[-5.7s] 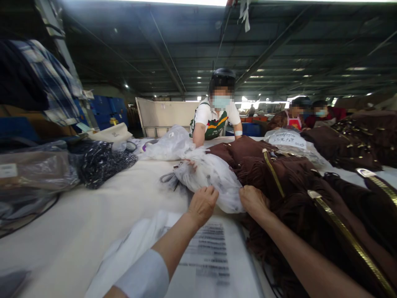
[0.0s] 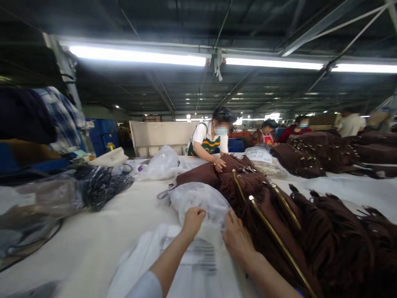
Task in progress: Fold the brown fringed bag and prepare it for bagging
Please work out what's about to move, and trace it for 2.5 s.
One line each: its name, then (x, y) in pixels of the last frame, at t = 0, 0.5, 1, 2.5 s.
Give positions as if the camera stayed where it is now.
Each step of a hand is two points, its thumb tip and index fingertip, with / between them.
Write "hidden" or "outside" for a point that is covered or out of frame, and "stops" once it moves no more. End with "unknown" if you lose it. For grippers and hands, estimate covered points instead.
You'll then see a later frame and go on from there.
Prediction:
translucent plastic bag of small items: (200, 204) (201, 206) hidden (206, 213)
right hand: (228, 230)/(225, 216) (235, 242)/(228, 222) outside (227, 278)/(224, 262)

